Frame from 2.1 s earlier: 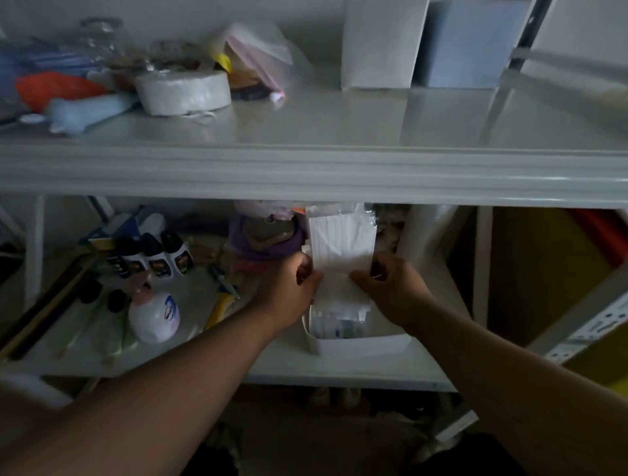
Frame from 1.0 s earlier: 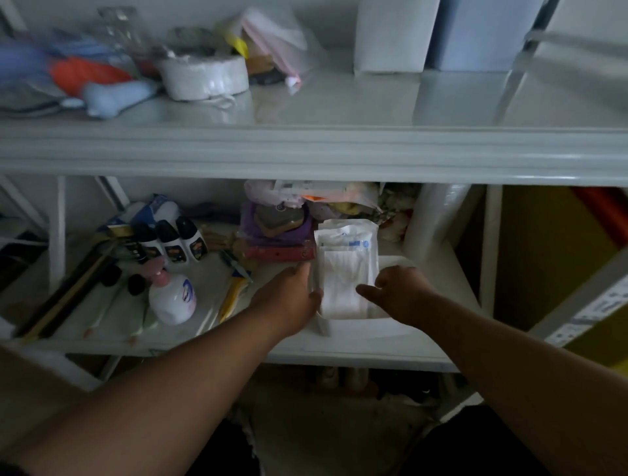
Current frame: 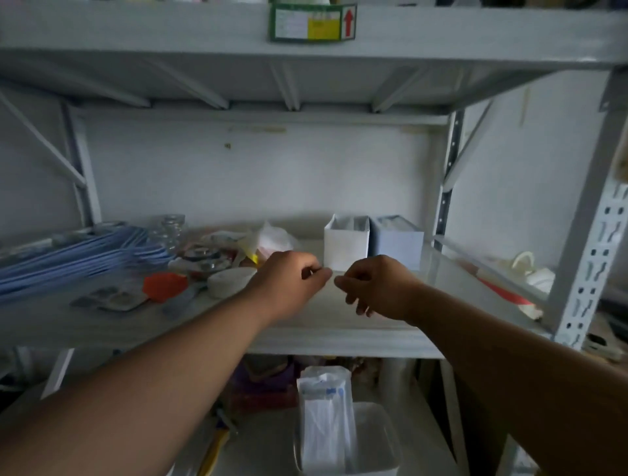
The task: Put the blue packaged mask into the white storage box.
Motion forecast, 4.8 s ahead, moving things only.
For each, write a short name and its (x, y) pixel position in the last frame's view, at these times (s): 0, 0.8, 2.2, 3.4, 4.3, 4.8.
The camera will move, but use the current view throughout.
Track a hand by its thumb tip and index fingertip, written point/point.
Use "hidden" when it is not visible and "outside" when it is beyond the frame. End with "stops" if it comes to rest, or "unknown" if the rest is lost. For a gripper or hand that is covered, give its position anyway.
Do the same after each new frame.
stack of blue packaged masks: hidden (352, 222) (345, 220) (340, 220) stops
white cardboard mask box: (346, 241) (344, 243) (348, 220) (340, 217) stops
left hand: (329, 269)/(312, 287) (333, 226)/(333, 237) (350, 249)/(325, 219) (347, 248)/(320, 219) (349, 246)/(323, 221) (340, 248)/(328, 224)
right hand: (336, 279)/(347, 295) (358, 227)/(362, 262) (345, 259)/(351, 239) (343, 257)/(354, 226) (345, 255)/(352, 230) (346, 254)/(356, 225)

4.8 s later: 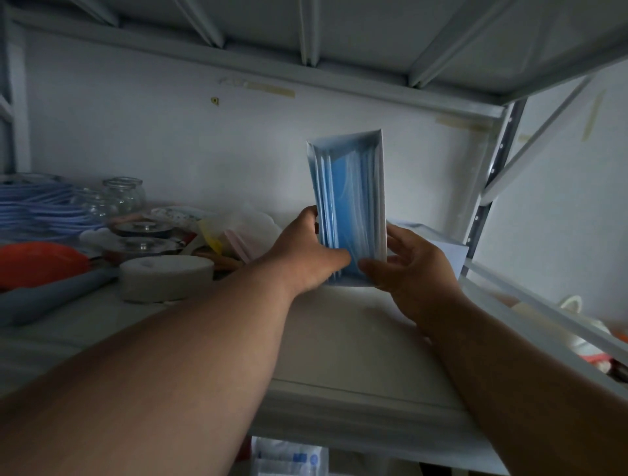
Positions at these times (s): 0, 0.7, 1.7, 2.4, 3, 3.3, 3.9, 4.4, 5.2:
stack of blue packaged masks: (348, 209) (342, 210) (338, 212) (332, 211) (333, 212) (336, 211) (341, 212) (331, 211) (335, 212)
white cardboard mask box: (348, 208) (342, 208) stops
left hand: (347, 252)/(335, 214) (339, 245)/(327, 216) (349, 240)/(323, 212) (359, 226)/(321, 212) (358, 236)/(321, 210) (354, 236)/(322, 211) (334, 230)/(325, 220) (360, 232)/(321, 211) (334, 228)/(321, 216)
right hand: (356, 261)/(375, 221) (353, 262)/(367, 224) (353, 260)/(365, 228) (355, 261)/(365, 229) (356, 259)/(365, 231) (357, 259)/(367, 228) (355, 260)/(367, 229) (355, 259)/(363, 230) (356, 259)/(368, 229)

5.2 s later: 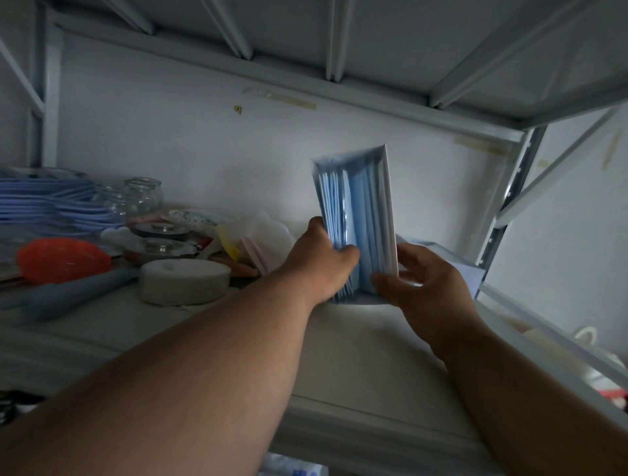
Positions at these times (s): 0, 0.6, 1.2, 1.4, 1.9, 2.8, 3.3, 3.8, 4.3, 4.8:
left hand: (351, 243)/(338, 230) (366, 254)/(338, 224) (369, 248)/(339, 226) (378, 252)/(338, 223) (356, 249)/(335, 232) (369, 255)/(342, 226) (367, 253)/(342, 228) (358, 253)/(336, 232) (381, 256)/(338, 224) (365, 258)/(339, 227)

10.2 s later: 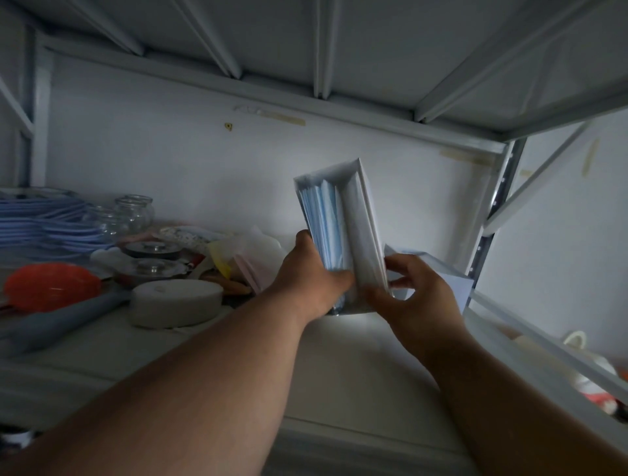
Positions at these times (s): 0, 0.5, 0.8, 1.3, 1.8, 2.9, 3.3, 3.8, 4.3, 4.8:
stack of blue packaged masks: (327, 236) (338, 232) (349, 232) (350, 235) (352, 233) (380, 217) (406, 194) (398, 186) (375, 266) (372, 377)
white cardboard mask box: (343, 238) (357, 237) (368, 237) (365, 238) (368, 237) (365, 297) (360, 294) stops
left hand: (351, 268)/(325, 245) (354, 262)/(335, 243) (361, 256)/(341, 229) (353, 257)/(323, 199) (363, 261)/(329, 192) (366, 239)/(359, 244) (361, 224)/(364, 223) (362, 213)/(365, 222) (343, 281)/(336, 294) (318, 393)/(314, 371)
right hand: (368, 286)/(380, 259) (379, 274)/(390, 261) (367, 281)/(393, 263) (387, 279)/(394, 263) (386, 278)/(394, 264) (393, 249)/(401, 264) (406, 245)/(415, 236) (407, 242)/(401, 239) (376, 294)/(381, 276) (379, 404)/(394, 356)

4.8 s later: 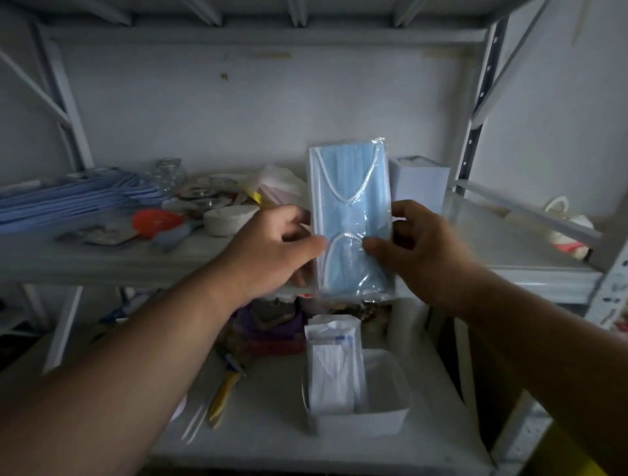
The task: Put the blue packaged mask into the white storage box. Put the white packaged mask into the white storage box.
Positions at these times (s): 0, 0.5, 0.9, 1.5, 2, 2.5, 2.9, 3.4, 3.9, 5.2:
stack of blue packaged masks: (351, 220) (361, 292) (371, 329) (384, 336) (375, 386) (374, 381) (375, 368) stops
white cardboard mask box: (356, 194) (356, 194) (356, 194) (356, 194) (356, 194) (356, 194) (356, 194) (356, 194) (356, 182) (351, 155)
left hand: (328, 240)/(324, 232) (335, 328)/(326, 316) (354, 345)/(353, 333) (373, 342)/(361, 336) (368, 343)/(357, 320) (371, 344)/(361, 317) (357, 357)/(351, 333) (353, 242)/(353, 242) (345, 140)/(337, 142) (354, 189)/(340, 173)
right hand: (362, 240)/(373, 219) (371, 332)/(380, 309) (384, 350)/(388, 329) (390, 341)/(392, 328) (383, 374)/(390, 363) (385, 361)/(398, 342) (372, 361)/(374, 344) (370, 243)/(370, 255) (375, 142)/(388, 148) (365, 186)/(371, 172)

